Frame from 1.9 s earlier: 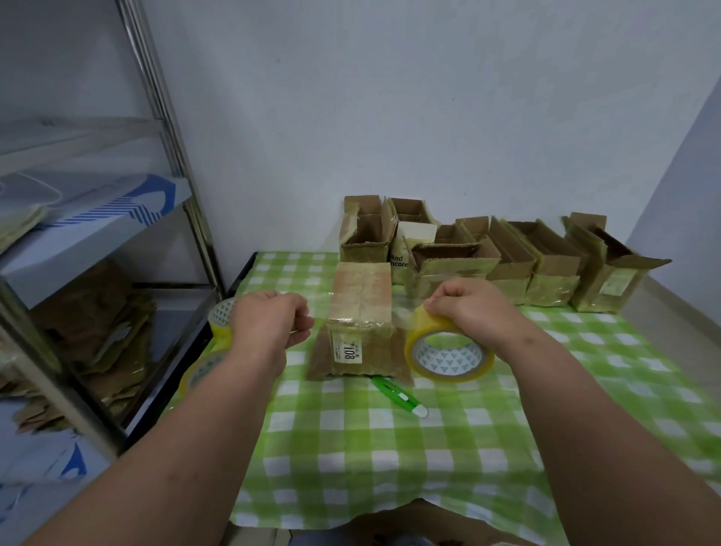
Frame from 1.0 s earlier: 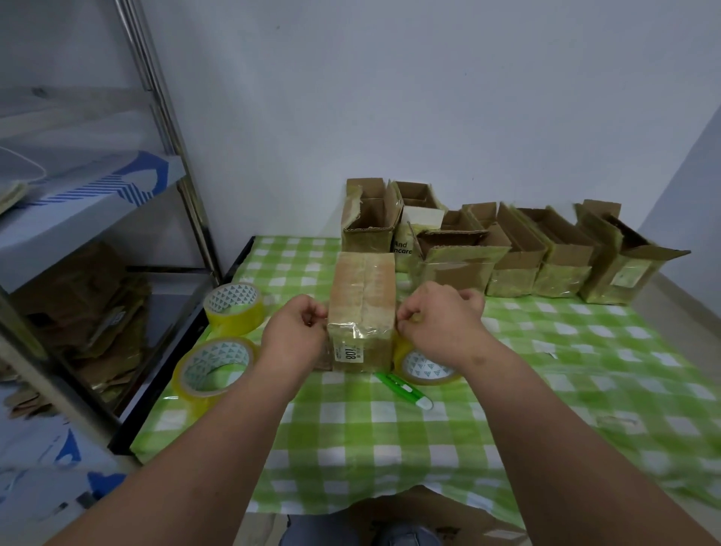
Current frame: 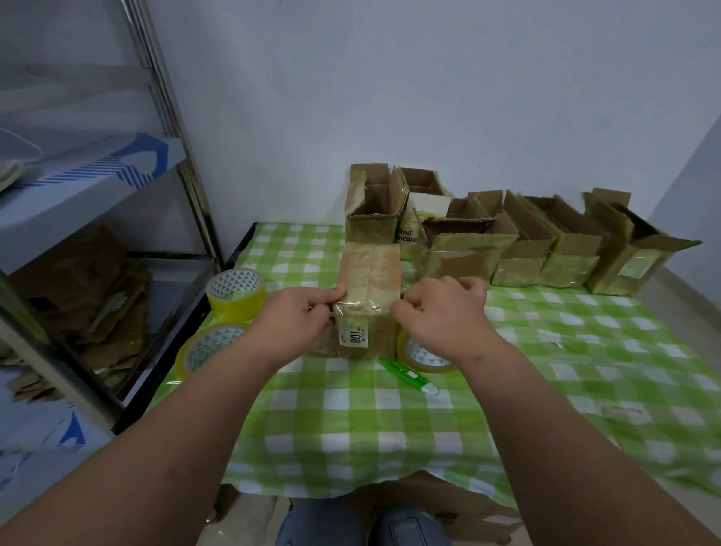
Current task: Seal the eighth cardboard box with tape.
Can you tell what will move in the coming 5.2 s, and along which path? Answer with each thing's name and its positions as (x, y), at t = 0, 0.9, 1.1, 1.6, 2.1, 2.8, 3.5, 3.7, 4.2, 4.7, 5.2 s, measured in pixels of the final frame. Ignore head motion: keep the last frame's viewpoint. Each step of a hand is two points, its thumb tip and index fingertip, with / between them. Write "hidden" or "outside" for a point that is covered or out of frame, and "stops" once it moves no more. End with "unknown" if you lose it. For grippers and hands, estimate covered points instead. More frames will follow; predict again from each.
small cardboard box with white labels: (367, 301) (366, 301) (368, 301) (368, 300) (361, 290) (382, 285) (394, 297) (393, 294) (396, 289) stops
roll of yellowish packing tape: (426, 346) (427, 345) (423, 348) (424, 348) (417, 332) (360, 351) (344, 349) (348, 352) (349, 357) stops
green utility knife: (409, 376) (409, 376) (409, 376) (409, 376) (409, 376) hidden hidden hidden (391, 370) (409, 318) (379, 307)
left hand: (329, 303)/(346, 286) (343, 308)/(343, 287) (350, 308)/(343, 287) (347, 314)/(343, 287) (320, 292)/(323, 268) (341, 293)/(342, 271) (344, 277)/(345, 259) (348, 290)/(347, 260) (356, 311)/(336, 301) (361, 306)/(345, 309) (360, 308)/(350, 312)
right hand: (392, 296)/(420, 328) (390, 303)/(394, 278) (384, 304)/(385, 288) (387, 304)/(385, 283) (399, 318)/(415, 283) (356, 347)/(361, 310) (344, 358)/(356, 308) (373, 357)/(367, 324) (398, 370)/(395, 355) (423, 323)/(416, 325) (394, 303)/(382, 304)

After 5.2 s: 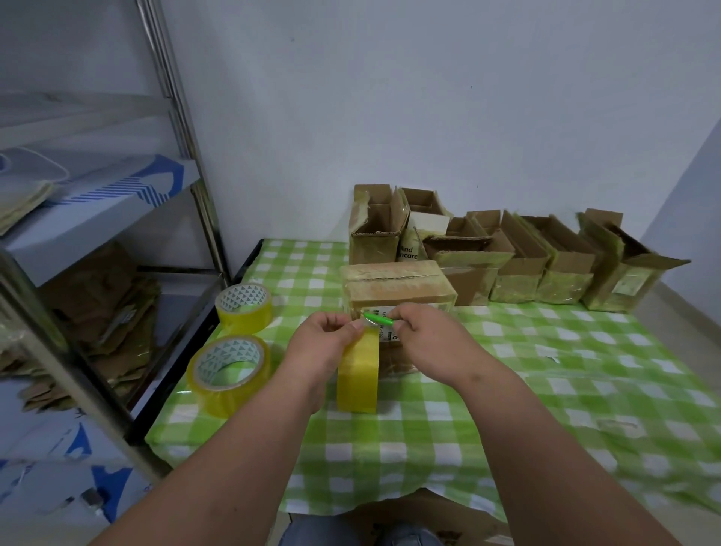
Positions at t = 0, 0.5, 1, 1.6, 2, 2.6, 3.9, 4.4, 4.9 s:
left hand: (363, 321)/(354, 325) (362, 319)/(353, 322) (363, 322)/(353, 323) (362, 320)/(353, 322) (360, 320)/(351, 322) (359, 324)/(353, 323) (360, 333)/(361, 325) (354, 311)/(355, 313) (348, 316)/(355, 321)
right hand: (396, 316)/(385, 317) (391, 311)/(384, 321) (394, 309)/(389, 320) (398, 316)/(383, 301) (385, 310)/(374, 308) (401, 314)/(389, 311) (381, 339)/(369, 328) (377, 333)/(366, 314) (371, 337)/(366, 331)

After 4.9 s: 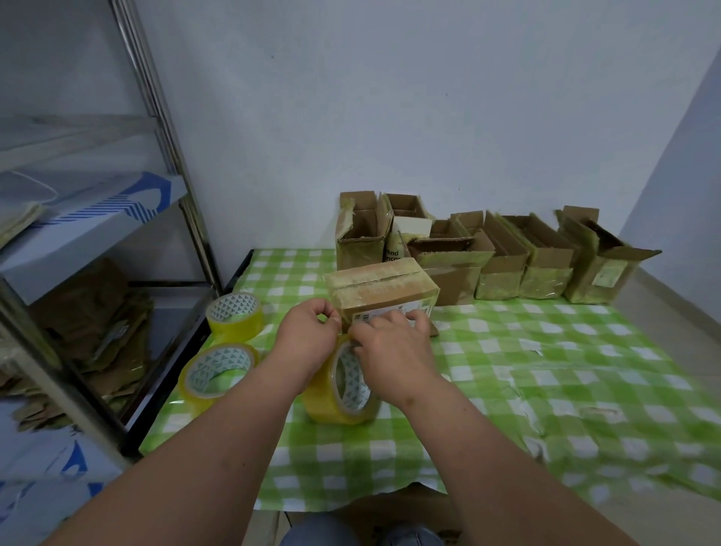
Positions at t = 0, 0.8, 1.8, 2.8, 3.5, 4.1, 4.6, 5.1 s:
small cardboard box with white labels: (383, 298) (383, 298) (379, 312) (364, 283) (348, 282) (358, 299) (323, 281) (284, 257)
roll of yellowish packing tape: (340, 381) (343, 385) (334, 405) stops
left hand: (335, 320)/(341, 325) (316, 315)/(315, 310) (350, 313)/(338, 282) (303, 256)/(312, 268) (300, 306)/(285, 297) (337, 356)/(336, 300) (321, 319)/(312, 307) (283, 286)/(272, 272)
right hand: (357, 339)/(353, 334) (356, 344)/(354, 336) (402, 299)/(413, 279) (411, 272)/(415, 277) (370, 314)/(395, 277) (354, 344)/(368, 311) (347, 309)/(350, 308) (316, 296)/(317, 269)

